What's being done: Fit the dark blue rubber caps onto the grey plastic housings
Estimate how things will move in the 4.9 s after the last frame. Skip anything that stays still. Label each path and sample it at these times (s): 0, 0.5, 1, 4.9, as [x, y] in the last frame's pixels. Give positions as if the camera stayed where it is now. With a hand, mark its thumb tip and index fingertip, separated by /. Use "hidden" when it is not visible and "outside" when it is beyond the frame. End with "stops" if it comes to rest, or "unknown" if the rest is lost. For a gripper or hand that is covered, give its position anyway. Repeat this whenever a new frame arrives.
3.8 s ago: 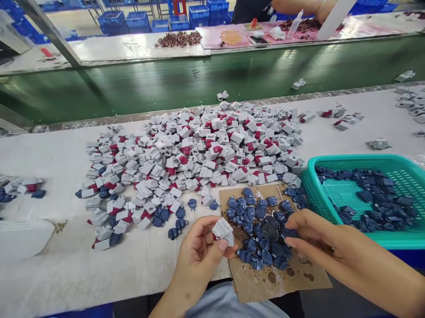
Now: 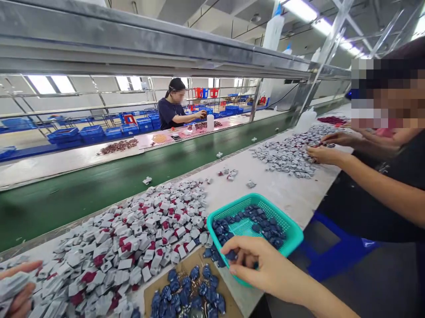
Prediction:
dark blue rubber cap: [232, 254] [273, 250] outside hidden
right hand: [233, 265]/[220, 262] [269, 251]/[261, 246] outside unknown

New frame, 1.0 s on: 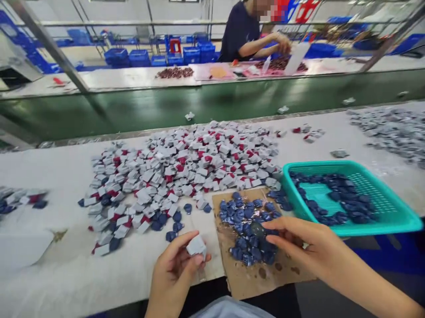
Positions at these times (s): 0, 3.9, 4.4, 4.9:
grey plastic housing: hidden [107, 129] [184, 164] [223, 238]
dark blue rubber cap: hidden hidden [297, 222] [273, 228]
left hand: [205, 247]/[197, 233] [110, 128]/[104, 126] [185, 164]/[183, 164] [223, 239]/[222, 227]

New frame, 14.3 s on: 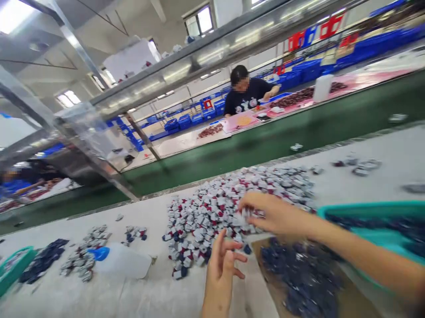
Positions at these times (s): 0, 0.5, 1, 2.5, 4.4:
grey plastic housing: [246, 214] [274, 271] [256, 254] stops
dark blue rubber cap: hidden hidden hidden [320, 291] [305, 276]
left hand: [226, 251]/[225, 236] [278, 275]/[269, 266] [258, 256]/[251, 255] [261, 260]/[256, 252] [260, 258]/[255, 250]
right hand: [247, 212]/[239, 207] [374, 269]/[352, 251] [372, 241]/[373, 243] [318, 294]/[314, 289] [314, 286]/[310, 289]

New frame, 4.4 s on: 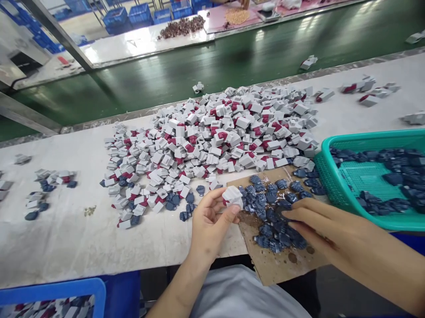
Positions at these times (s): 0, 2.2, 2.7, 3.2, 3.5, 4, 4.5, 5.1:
grey plastic housing: hidden hidden [159, 155] [228, 200] [235, 212] [227, 210] [243, 222] [255, 232]
dark blue rubber cap: hidden hidden hidden hidden [289, 210] [287, 217] [280, 219] [269, 222]
left hand: [240, 202]/[231, 190] [160, 96]/[155, 93] [166, 141]/[165, 156] [235, 204]/[226, 193] [239, 217]/[234, 201] [233, 216]/[228, 206] [257, 232]/[240, 208] [270, 248]/[254, 224]

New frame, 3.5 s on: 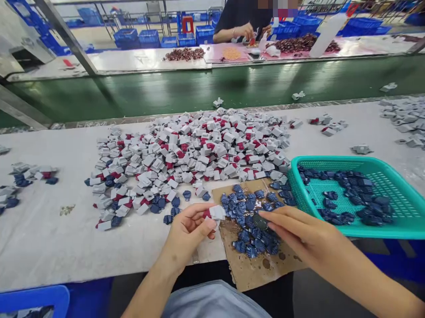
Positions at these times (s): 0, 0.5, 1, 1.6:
grey plastic housing: [216, 214] [209, 211] [222, 221] [232, 231]
dark blue rubber cap: [263, 215] [262, 222] [255, 222] [245, 223]
left hand: [219, 216]/[217, 205] [213, 215]/[211, 209] [232, 229]/[220, 209] [244, 246]/[231, 224]
right hand: [277, 223]/[263, 217] [264, 226]/[265, 233] unknown

